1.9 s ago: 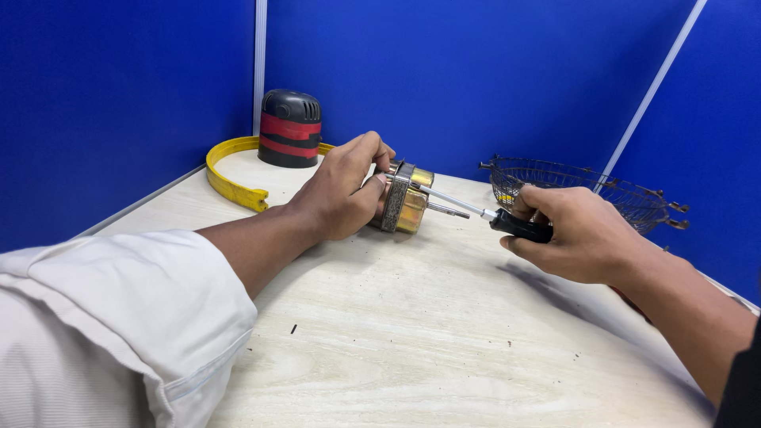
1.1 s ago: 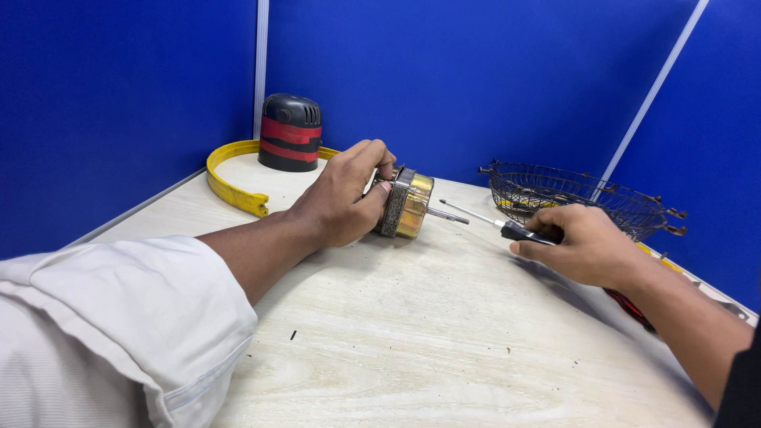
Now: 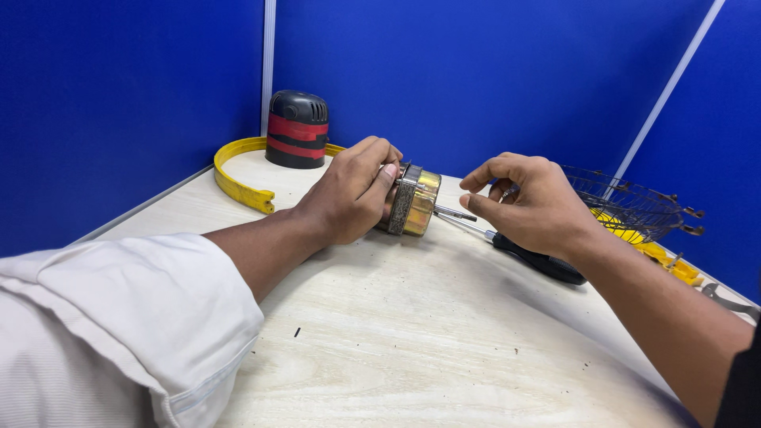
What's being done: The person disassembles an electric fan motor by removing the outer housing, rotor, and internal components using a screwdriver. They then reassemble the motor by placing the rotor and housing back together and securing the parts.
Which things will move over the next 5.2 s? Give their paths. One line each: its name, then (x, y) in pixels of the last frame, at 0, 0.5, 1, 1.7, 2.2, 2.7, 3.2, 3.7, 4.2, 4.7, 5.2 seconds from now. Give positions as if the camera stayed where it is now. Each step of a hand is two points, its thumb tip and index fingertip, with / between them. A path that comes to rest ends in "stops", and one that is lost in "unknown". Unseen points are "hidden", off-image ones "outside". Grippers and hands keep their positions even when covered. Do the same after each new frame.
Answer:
long silver screw: (409, 181) (417, 184) (424, 189) (455, 183) (455, 181) (471, 192) (647, 244) (663, 274) (665, 282) hidden hidden
brass motor end cover: (423, 203) (422, 207) (423, 208) (432, 212) (435, 217) (436, 198) (436, 197) (435, 201) stops
silvery bronze motor end cover: (391, 196) (395, 194) (396, 194) hidden hidden hidden hidden hidden (408, 190) (405, 190) (404, 185)
stator with red windings: (404, 201) (406, 201) (408, 202) (417, 209) (417, 204) (417, 198) (417, 193) (418, 194) (418, 194) (415, 194) (416, 200)
left hand: (391, 160)/(396, 175) (390, 165)/(393, 177) (395, 164)/(397, 174) (439, 188)/(431, 180) (458, 194)/(452, 181) (475, 222)/(456, 192) (439, 205)/(425, 171) (437, 200)/(420, 170) (435, 215)/(412, 158) (427, 217)/(400, 156) (420, 187)/(401, 157)
right hand: (463, 197)/(463, 194) (436, 194)/(433, 188) (435, 196)/(439, 199) (463, 190)/(459, 195) (461, 192)/(446, 200) (479, 194)/(474, 217) (655, 241)/(657, 258) (663, 274)/(673, 285) (663, 281)/(672, 281) (556, 224)/(562, 226) (441, 218)/(452, 177)

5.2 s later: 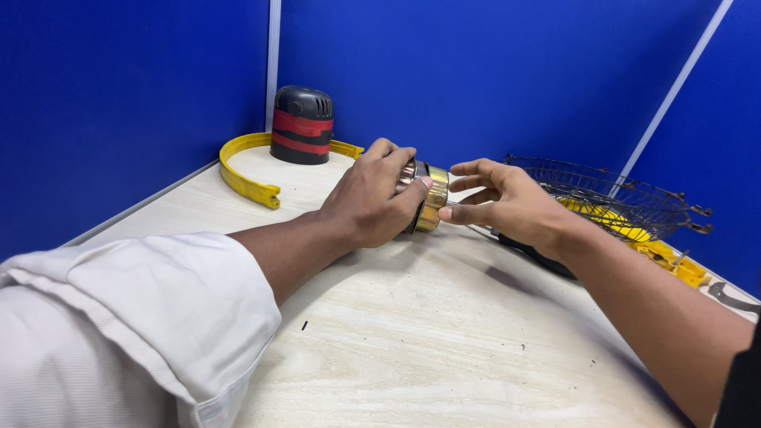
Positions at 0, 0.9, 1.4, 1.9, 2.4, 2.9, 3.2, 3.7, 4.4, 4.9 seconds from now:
black-handled screwdriver: (507, 240) (507, 240) (507, 240) (507, 240) (507, 240) (507, 240) (507, 240) (507, 240) (510, 245) (586, 272)
brass motor end cover: (434, 197) (431, 196) (444, 202) (443, 202) (445, 202) (446, 203) (449, 205) (455, 209) stops
silvery bronze motor end cover: (407, 181) (398, 187) (405, 192) stops
silver rotor with shaft: (449, 206) (447, 207) hidden hidden hidden hidden hidden hidden (480, 215) (480, 214)
left hand: (423, 183)/(404, 153) (398, 206)/(425, 151) (423, 228)/(417, 159) (418, 225)/(412, 163) (417, 227)/(411, 169) stops
right hand: (443, 214)/(454, 174) (417, 217)/(445, 175) (438, 222)/(438, 177) (439, 216)/(432, 172) (442, 220)/(435, 176) (444, 220)/(437, 177) (446, 221)/(439, 182) (453, 222)/(444, 187) (491, 235)/(500, 231) (566, 266)/(583, 261)

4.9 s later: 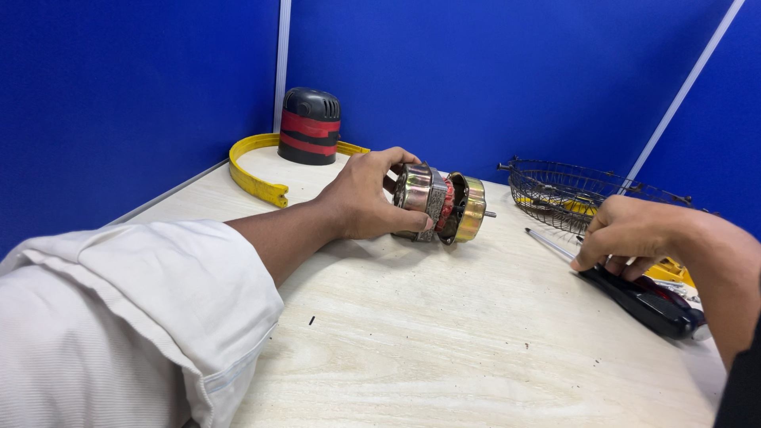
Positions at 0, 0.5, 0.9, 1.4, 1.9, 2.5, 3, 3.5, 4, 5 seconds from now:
black-handled screwdriver: (597, 273) (624, 275) stops
brass motor end cover: (468, 209) (468, 209) (468, 209) (468, 209) (466, 209) (499, 217) (518, 238) (514, 243) (504, 237) (481, 206)
silver rotor with shaft: (489, 214) (489, 214) (487, 213) hidden hidden (452, 208) stops
right hand: (576, 267)/(594, 262) (616, 263)/(625, 257) (580, 246)/(595, 239) (474, 217)/(482, 164) (454, 227)/(453, 182) (500, 240)/(494, 189) (521, 258)/(515, 197) (524, 267)/(528, 215) (529, 252)/(536, 234) (500, 221)/(509, 216)

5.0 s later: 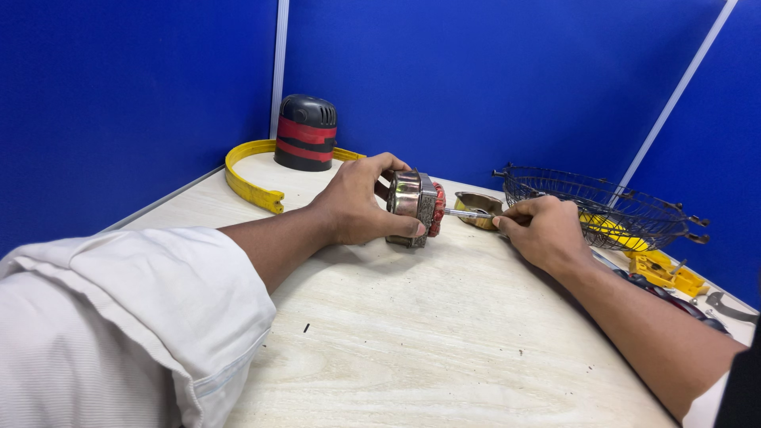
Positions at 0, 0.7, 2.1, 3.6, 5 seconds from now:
silvery bronze motor end cover: (404, 202) (406, 202) (412, 202) (370, 182) (408, 206)
stator with red windings: (427, 209) (429, 210) (435, 208) (455, 215) (456, 216)
left hand: (419, 234)/(407, 180) (420, 236)/(410, 181) (426, 236)/(415, 177) (381, 208)/(358, 161) (392, 212)/(386, 214)
right hand: (497, 224)/(506, 220) (458, 215)/(453, 201) (420, 234)/(426, 186) (452, 241)/(459, 189) (454, 241)/(461, 189)

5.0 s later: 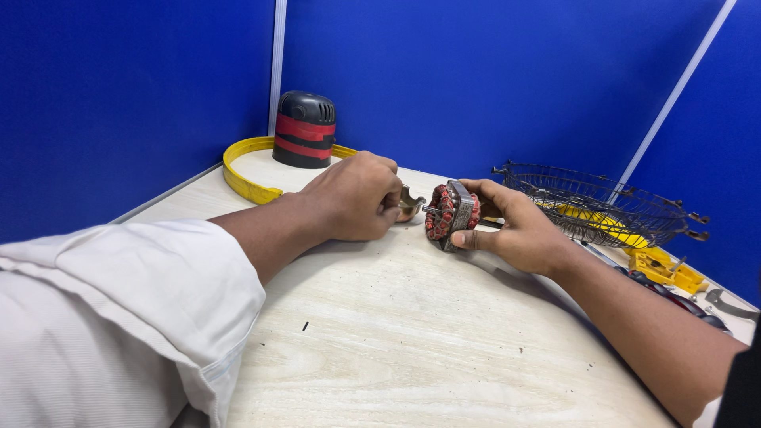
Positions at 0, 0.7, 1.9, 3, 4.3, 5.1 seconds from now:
brass motor end cover: (489, 220) (489, 220) (429, 181) (436, 170) stops
silvery bronze motor end cover: (405, 206) (408, 194) (423, 196) (433, 186) hidden hidden
silver rotor with shaft: (440, 213) (439, 210) (447, 212) (446, 213) (471, 219) (477, 224)
left hand: (389, 212)/(384, 213) (390, 201)/(395, 188) (408, 198)/(409, 201) (417, 204)/(436, 191) (467, 258)/(450, 180) (467, 258)/(457, 182)
right hand: (451, 241)/(459, 189) (461, 217)/(463, 185) (480, 161)/(454, 178) (465, 237)/(455, 186) (463, 233)/(466, 207) (479, 232)/(487, 241)

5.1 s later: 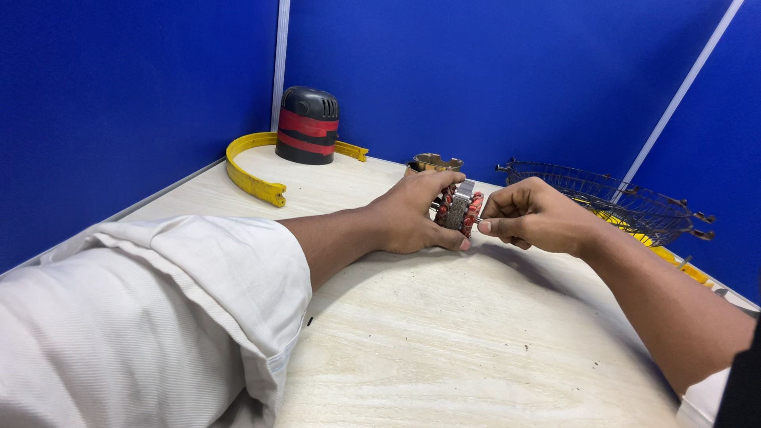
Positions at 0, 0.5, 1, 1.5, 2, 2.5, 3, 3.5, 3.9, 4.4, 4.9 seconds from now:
silver rotor with shaft: (478, 220) (487, 224) (507, 216) (503, 224) (497, 226) (497, 226) (497, 226) (510, 222) (521, 220) (519, 219) (515, 221)
left hand: (468, 253)/(458, 177) (466, 248)/(451, 178) (459, 246)/(443, 187) (452, 246)/(451, 183) (424, 225)/(440, 174) (430, 223)/(430, 191) (429, 218)/(433, 193) (429, 219)/(429, 196) (427, 220)/(428, 196) (453, 192)/(433, 193) (451, 189)/(437, 194)
right hand: (480, 228)/(488, 237) (513, 224)/(519, 240) (536, 211)/(532, 232) (521, 227)/(524, 246) (514, 219)/(533, 238) (511, 218)/(529, 228) (504, 215)/(515, 209) (500, 232)/(518, 216) (513, 232)/(531, 213) (515, 233)/(528, 207) (521, 221)/(523, 200)

